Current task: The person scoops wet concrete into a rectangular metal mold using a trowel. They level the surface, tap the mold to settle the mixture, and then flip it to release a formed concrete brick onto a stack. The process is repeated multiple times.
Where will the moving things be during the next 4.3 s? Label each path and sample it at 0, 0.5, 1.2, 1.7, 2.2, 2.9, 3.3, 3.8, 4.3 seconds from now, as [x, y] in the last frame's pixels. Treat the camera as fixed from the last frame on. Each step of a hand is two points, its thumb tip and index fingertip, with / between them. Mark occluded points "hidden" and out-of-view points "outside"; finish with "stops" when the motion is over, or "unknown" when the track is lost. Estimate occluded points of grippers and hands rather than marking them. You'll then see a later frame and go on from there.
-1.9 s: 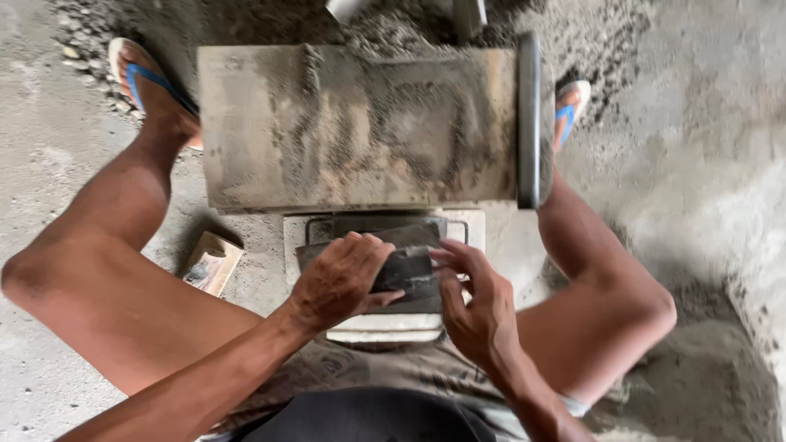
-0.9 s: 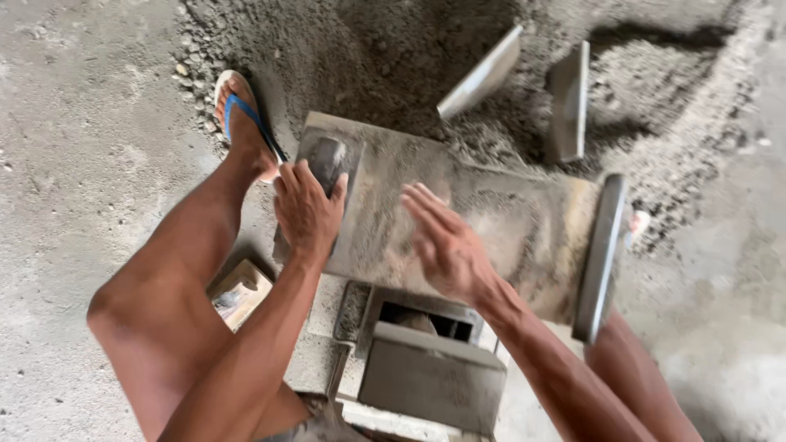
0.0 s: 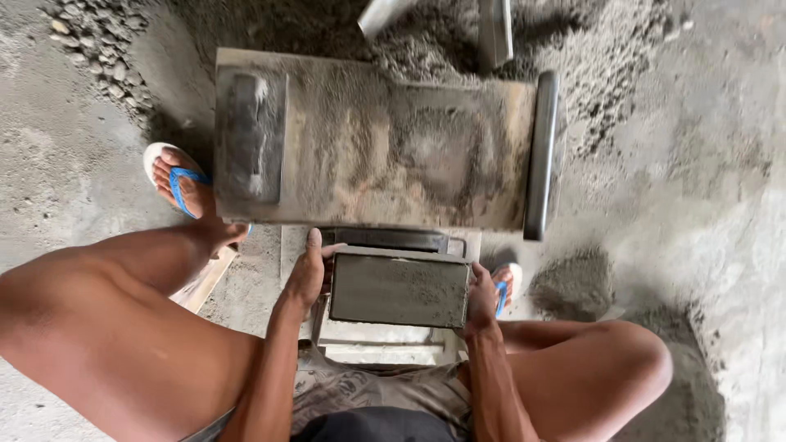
fresh concrete brick: [399, 289] [322, 183] outside outside outside outside [40, 333] stops
left hand: [315, 234]/[343, 248] [112, 166]/[195, 160] outside outside unknown
right hand: [487, 274]/[471, 277] [450, 46]/[390, 89] outside outside outside outside [87, 319]/[89, 313] [84, 321]/[85, 315] [39, 331]/[36, 336]

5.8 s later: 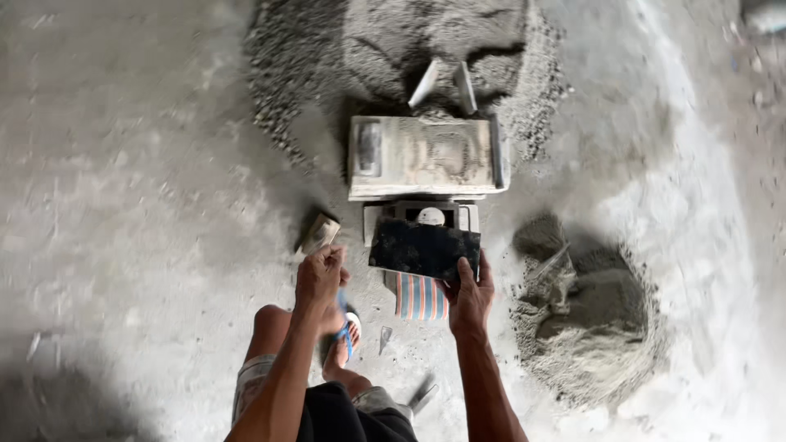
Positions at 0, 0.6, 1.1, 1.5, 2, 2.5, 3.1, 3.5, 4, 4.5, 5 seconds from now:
black rectangular base plate: [424, 249] [502, 141] [470, 145] [451, 153] stops
rectangular metal mold with handles: [424, 217] [424, 217] [424, 217] [424, 217] [424, 217] [424, 217] [424, 217] [424, 217] [424, 217] [441, 219] [459, 148]
wooden stool with striped cushion: [420, 295] [420, 295] [420, 295] [420, 295] [445, 275] [452, 230] [452, 230] [452, 230] [452, 230] [452, 230] hidden
left hand: [340, 261]/[349, 264] [465, 105]/[451, 125] [459, 123]/[448, 135] [436, 144]/[429, 137] [418, 229]/[410, 246] [422, 205]/[411, 213] [452, 141]/[450, 144] [455, 158]/[456, 147] [405, 212]/[389, 215] [399, 213]/[396, 220] [412, 131]/[412, 138]
right hand: [463, 266]/[479, 256] [552, 125]/[566, 131] [502, 142]/[501, 134] [484, 153]/[487, 147] [497, 204]/[493, 205] [487, 181]/[485, 183] [470, 144]/[469, 140] [481, 163]/[480, 157] [479, 218]/[482, 215] [482, 206]/[486, 216] [509, 135]/[503, 142]

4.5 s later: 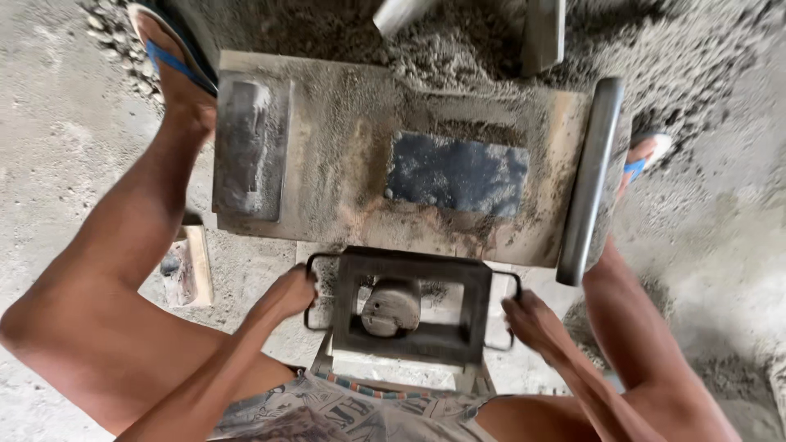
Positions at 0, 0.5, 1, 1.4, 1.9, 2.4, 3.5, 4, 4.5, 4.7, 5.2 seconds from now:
rectangular metal mold with handles: [411, 304] [461, 188] [458, 150] stops
flat metal scraper plate: [400, 12] [400, 12] [400, 12] outside outside outside outside outside [483, 51] outside outside
flat metal scraper plate: [544, 33] [544, 33] [544, 33] outside outside outside outside [526, 36] [493, 155] outside outside
left hand: [318, 287]/[317, 293] [310, 137]/[324, 150] [317, 87]/[327, 112] outside outside outside/[375, 5] outside [428, 7]/[421, 15] [417, 66]/[420, 58] outside outside
right hand: [502, 307]/[510, 318] [630, 181]/[601, 194] [614, 130]/[585, 153] outside outside outside/[522, 9] outside/[611, 23] [578, 83]/[538, 102] [558, 157]/[535, 160] [606, 15]/[597, 6] outside/[472, 7]

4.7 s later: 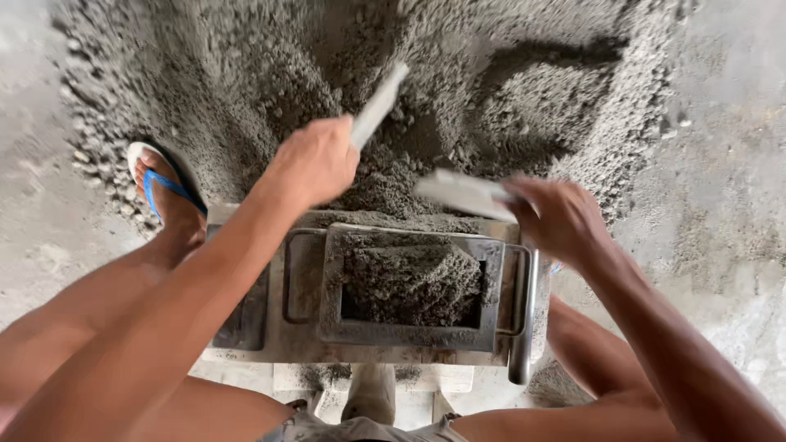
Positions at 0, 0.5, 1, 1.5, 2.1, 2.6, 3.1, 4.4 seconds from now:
flat metal scraper plate: [372, 113] [347, 104] [334, 115] [349, 186] [372, 249] [434, 289] [378, 232] [309, 161]
flat metal scraper plate: [467, 195] [387, 171] [399, 173] [398, 226] [480, 248] [419, 360] [419, 293] [533, 180]
left hand: [351, 154]/[352, 155] [340, 130]/[332, 117] [327, 137]/[320, 124] [343, 257]/[327, 225] [372, 331]/[359, 299] [400, 305]/[428, 297] [351, 308]/[355, 266] [305, 190]/[298, 167]
right hand: [512, 212]/[506, 198] [409, 171]/[417, 184] [411, 177]/[419, 184] [440, 245]/[431, 250] [506, 323]/[490, 278] [460, 373]/[453, 364] [474, 308]/[441, 302] [533, 205]/[537, 217]

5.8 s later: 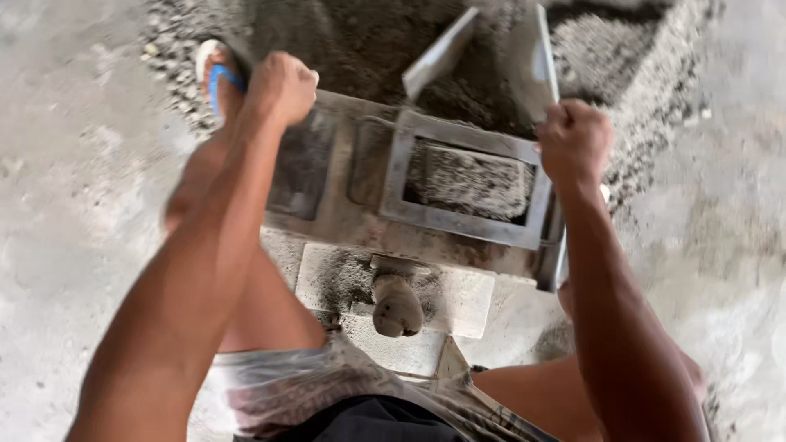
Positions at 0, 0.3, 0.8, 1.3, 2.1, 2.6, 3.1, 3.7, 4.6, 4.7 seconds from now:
wooden tamper block with handle: hidden hidden [154, 264] outside [569, 160] [561, 164] [521, 178] [492, 172] [486, 171] [494, 172]
steel pipe: [551, 246] [551, 246] [551, 246] [551, 246] [558, 215] [661, 190] [553, 245] [539, 236] [506, 236] [527, 229]
left hand: [308, 83]/[303, 96] [150, 152]/[165, 167] [188, 264]/[172, 256] [169, 49]/[152, 11] [557, 203]/[544, 162] [549, 197]/[543, 169] [446, 224]/[466, 139] [435, 219]/[453, 144] stops
right hand: [559, 119]/[545, 140] [211, 91]/[224, 107] [154, 227]/[157, 221] [291, 51]/[281, 22] [558, 211]/[573, 214] [691, 161]/[658, 181] [569, 215]/[548, 232] [544, 220]/[549, 223] [533, 193]/[499, 249] [552, 189]/[512, 227]

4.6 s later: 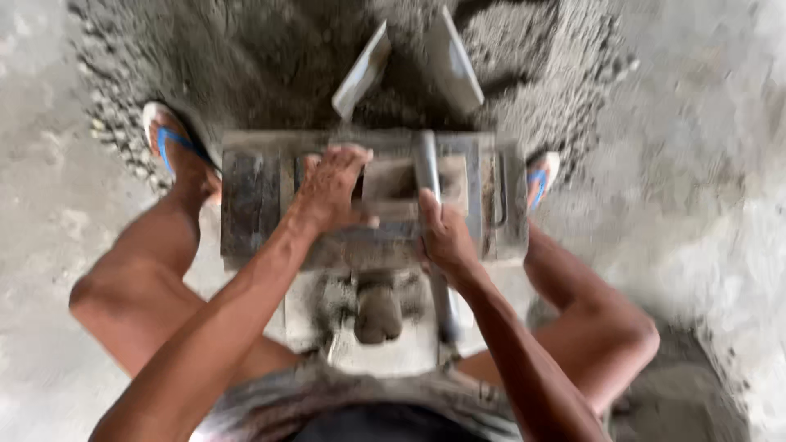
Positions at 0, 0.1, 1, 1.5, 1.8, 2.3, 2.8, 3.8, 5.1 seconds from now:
wooden tamper block with handle: [393, 187] [400, 186] [426, 186] [416, 190] [316, 160] [91, 325] outside hidden hidden
steel pipe: [435, 236] [452, 224] [515, 240] [495, 213] stops
left hand: [380, 231]/[371, 163] [379, 234]/[372, 166] [434, 219]/[424, 174] [435, 215]/[417, 176] [361, 170]/[339, 122] [146, 326]/[118, 306] [106, 210]/[66, 186] [533, 198]/[543, 178] [700, 362]/[673, 353]
right hand: [434, 198]/[422, 252] [449, 191]/[430, 229] [516, 204]/[501, 254] [507, 226]/[507, 210] [395, 170]/[372, 124] [118, 326]/[97, 299] [53, 236]/[64, 241] [637, 198]/[630, 192] [543, 349]/[543, 346]

